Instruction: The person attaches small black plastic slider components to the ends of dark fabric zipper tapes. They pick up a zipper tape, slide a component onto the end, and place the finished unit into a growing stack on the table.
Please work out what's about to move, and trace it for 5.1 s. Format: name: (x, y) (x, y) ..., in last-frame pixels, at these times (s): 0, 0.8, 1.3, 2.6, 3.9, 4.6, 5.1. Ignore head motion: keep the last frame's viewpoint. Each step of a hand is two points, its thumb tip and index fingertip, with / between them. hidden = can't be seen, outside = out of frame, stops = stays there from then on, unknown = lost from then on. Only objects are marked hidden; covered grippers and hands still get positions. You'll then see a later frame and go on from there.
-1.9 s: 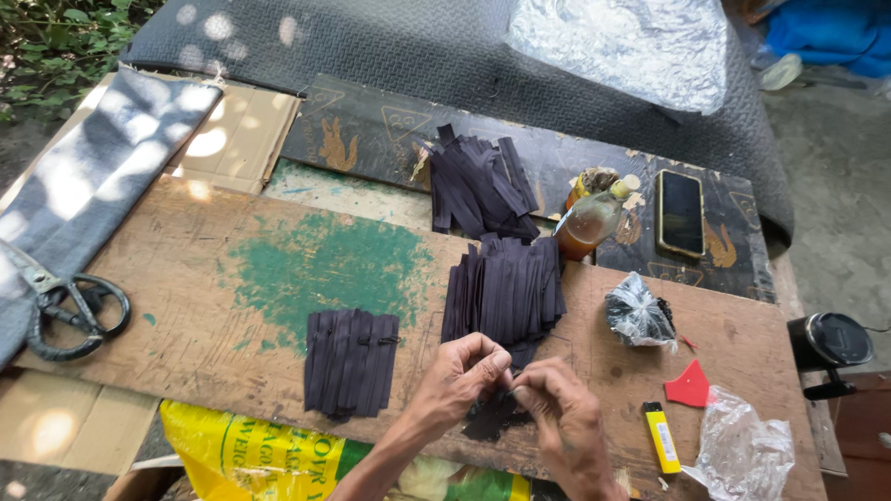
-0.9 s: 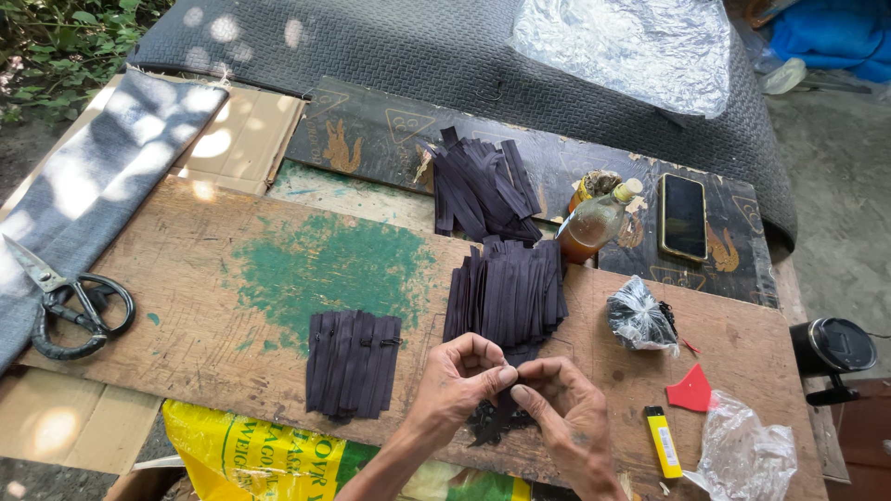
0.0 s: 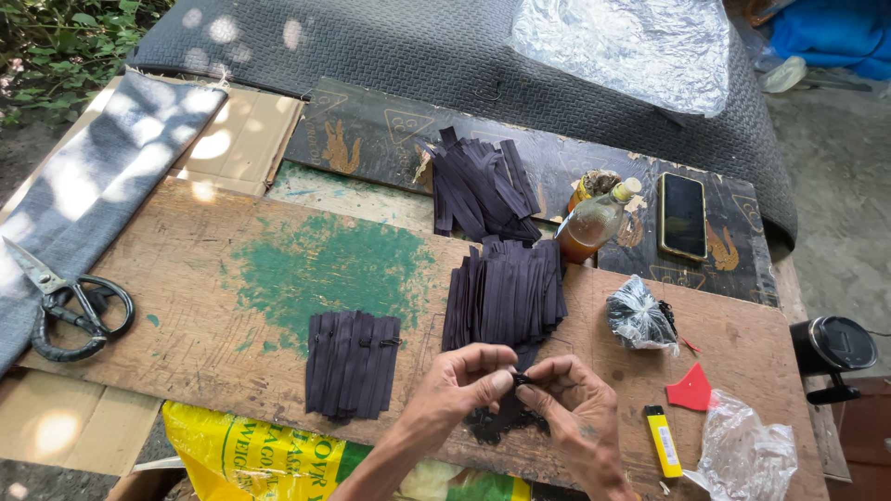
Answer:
dark fabric zipper tape: (508, 404) (505, 415) (507, 407) (378, 365) hidden hidden hidden
dark fabric zipper tape: hidden hidden hidden hidden (479, 310) (507, 400) (506, 403)
left hand: (506, 378)/(511, 364) (508, 368)/(512, 379) (506, 360)/(506, 374) (390, 351)/(385, 309) (484, 347)/(467, 297) (516, 377)/(511, 350) (511, 374)/(511, 373)
right hand: (522, 393)/(530, 376) (521, 388)/(523, 378) (519, 389)/(514, 382) (531, 390)/(529, 370) (506, 298)/(512, 270) (523, 364)/(521, 357) (523, 376)/(519, 372)

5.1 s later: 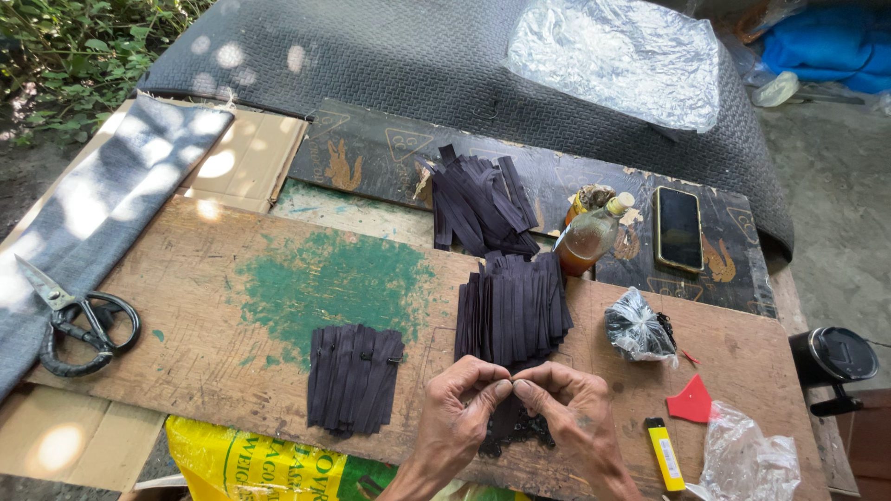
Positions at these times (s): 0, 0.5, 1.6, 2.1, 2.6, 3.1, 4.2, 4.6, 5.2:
dark fabric zipper tape: (504, 413) (507, 403) (473, 414) (483, 423) (494, 433) (499, 442) (493, 427) (508, 414) (510, 418)
small black zipper slider: hidden hidden hidden (526, 388) (529, 383) (520, 398) (503, 375) (505, 382) (512, 396)
left hand: (508, 384)/(509, 383) (507, 376)/(506, 366) (482, 371)/(487, 372) (492, 379)/(497, 380) (507, 393)/(512, 391) (511, 402)/(515, 407) (501, 382)/(503, 391) (504, 388)/(504, 397) (508, 401)/(507, 411)
right hand: (521, 386)/(517, 382) (529, 369)/(520, 370) (534, 392)/(520, 383) (532, 394)/(529, 389) (545, 387)/(534, 376) (535, 400)/(527, 385) (540, 377)/(529, 362) (528, 397)/(525, 365) (529, 418)/(524, 377)

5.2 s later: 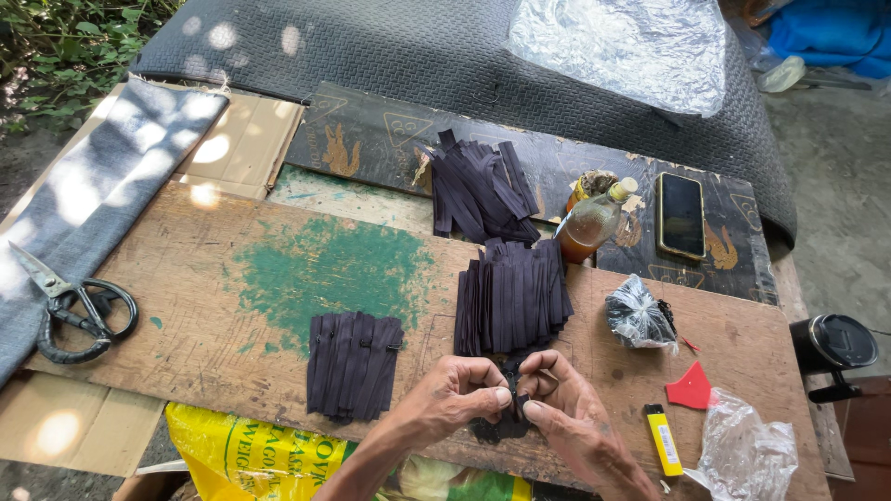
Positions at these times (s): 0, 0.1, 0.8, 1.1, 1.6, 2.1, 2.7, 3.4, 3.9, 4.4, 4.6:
dark fabric zipper tape: (511, 409) (511, 409) (508, 416) (507, 425) (505, 431) (505, 431) (509, 430) (515, 426) stops
right hand: (530, 409)/(525, 368) (530, 410)/(525, 369) (528, 406)/(521, 383) (528, 403)/(521, 380) (528, 406)/(521, 383) (526, 405)/(519, 386) (529, 403)/(522, 387) (527, 398)/(532, 380) (529, 399)/(529, 391) stops

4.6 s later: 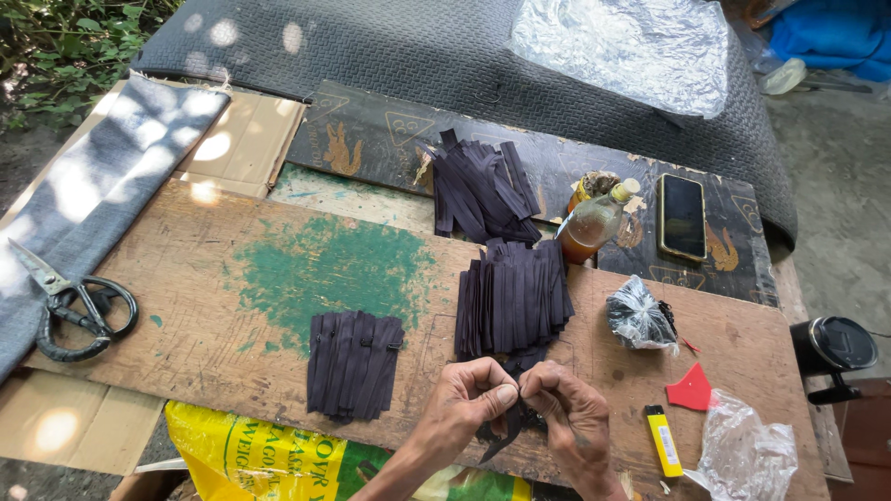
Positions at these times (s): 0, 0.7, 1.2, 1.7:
right hand: (524, 394)/(526, 393) (528, 400)/(529, 394) (540, 392)/(540, 378) (515, 408)/(516, 391)

